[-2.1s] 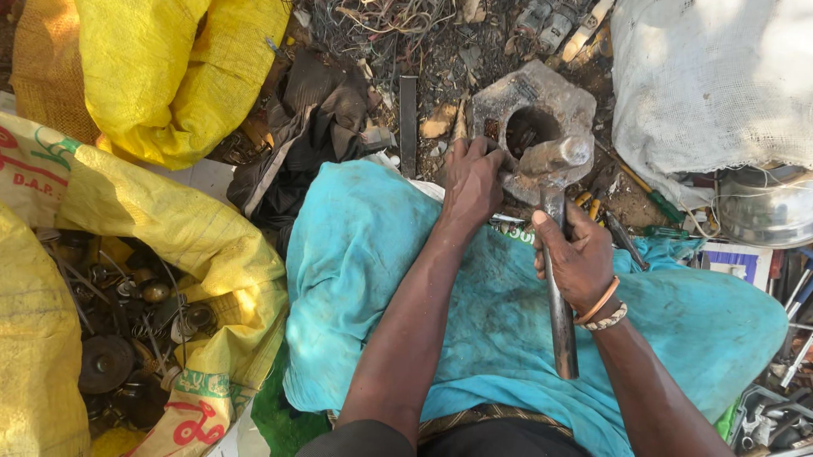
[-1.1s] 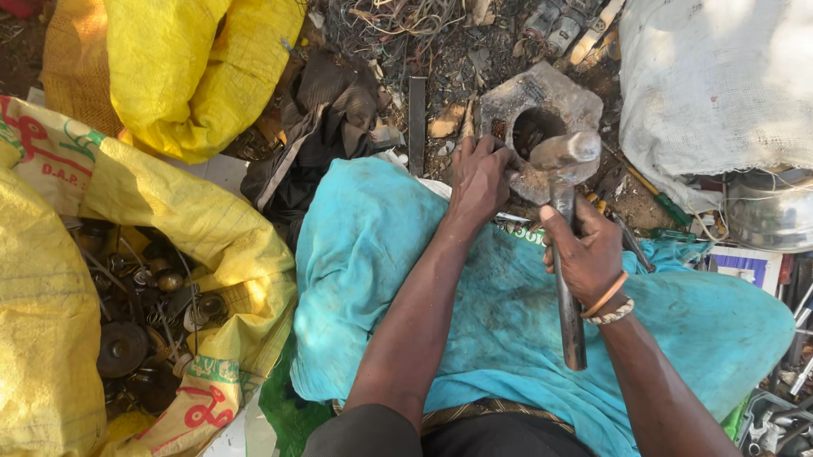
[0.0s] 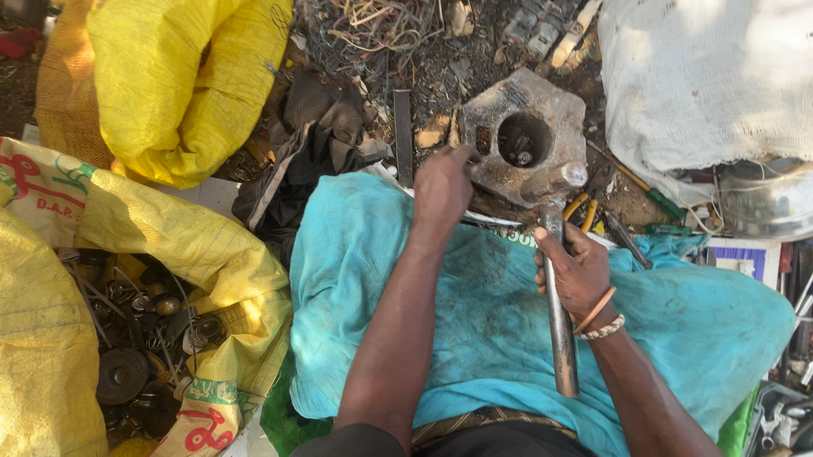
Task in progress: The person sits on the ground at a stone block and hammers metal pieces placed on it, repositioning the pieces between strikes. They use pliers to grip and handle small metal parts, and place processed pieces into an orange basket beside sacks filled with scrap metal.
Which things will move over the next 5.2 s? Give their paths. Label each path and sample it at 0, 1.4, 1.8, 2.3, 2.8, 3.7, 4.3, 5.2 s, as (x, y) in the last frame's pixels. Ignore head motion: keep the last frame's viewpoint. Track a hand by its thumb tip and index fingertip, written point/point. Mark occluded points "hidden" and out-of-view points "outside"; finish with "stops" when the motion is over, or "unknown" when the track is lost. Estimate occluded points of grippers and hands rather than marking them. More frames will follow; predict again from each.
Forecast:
metal-handled hammer: (555, 248) (539, 212) (512, 200) (523, 189) (534, 190) (520, 212) (518, 199) (536, 193)
left hand: (475, 166)/(478, 156) (461, 165)/(462, 160) stops
right hand: (538, 231)/(536, 239) (523, 214)/(528, 198) (495, 207)/(513, 173) (509, 204)/(526, 169) (514, 205)/(538, 166) (502, 219)/(526, 187) (504, 212)/(526, 175) (518, 210)/(542, 173)

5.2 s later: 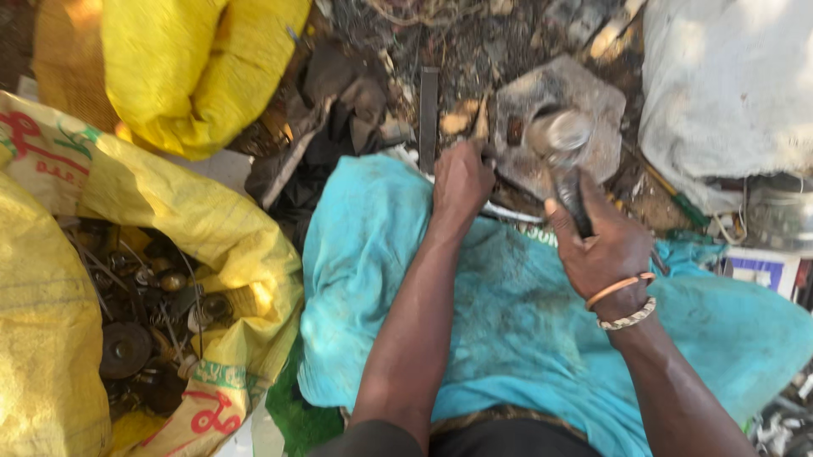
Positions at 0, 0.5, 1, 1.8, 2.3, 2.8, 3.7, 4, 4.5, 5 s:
metal-handled hammer: (569, 193) (583, 196) (561, 205) (546, 216) (539, 206) (549, 200) (556, 201) (539, 206) (557, 215) (576, 196)
right hand: (548, 209)/(577, 172) (553, 214)/(587, 178) (539, 211)/(566, 174) (527, 226)/(549, 197) (529, 211)/(550, 176) (536, 217)/(557, 180) (544, 215)/(566, 182) (539, 214)/(568, 179) (541, 224)/(566, 195) (558, 211)/(585, 172)

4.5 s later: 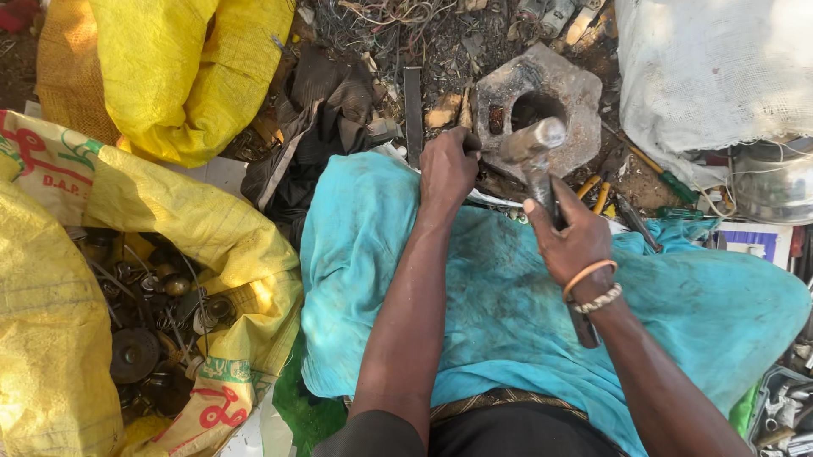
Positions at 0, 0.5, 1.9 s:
metal-handled hammer: (542, 197) (558, 176) (561, 241)
small dark metal piece: (474, 149) (474, 146) (490, 151)
left hand: (476, 151)/(475, 145) (475, 151)/(472, 142) (485, 152)/(493, 132)
right hand: (528, 206)/(551, 177) (541, 192)/(564, 151) (559, 218)/(549, 223)

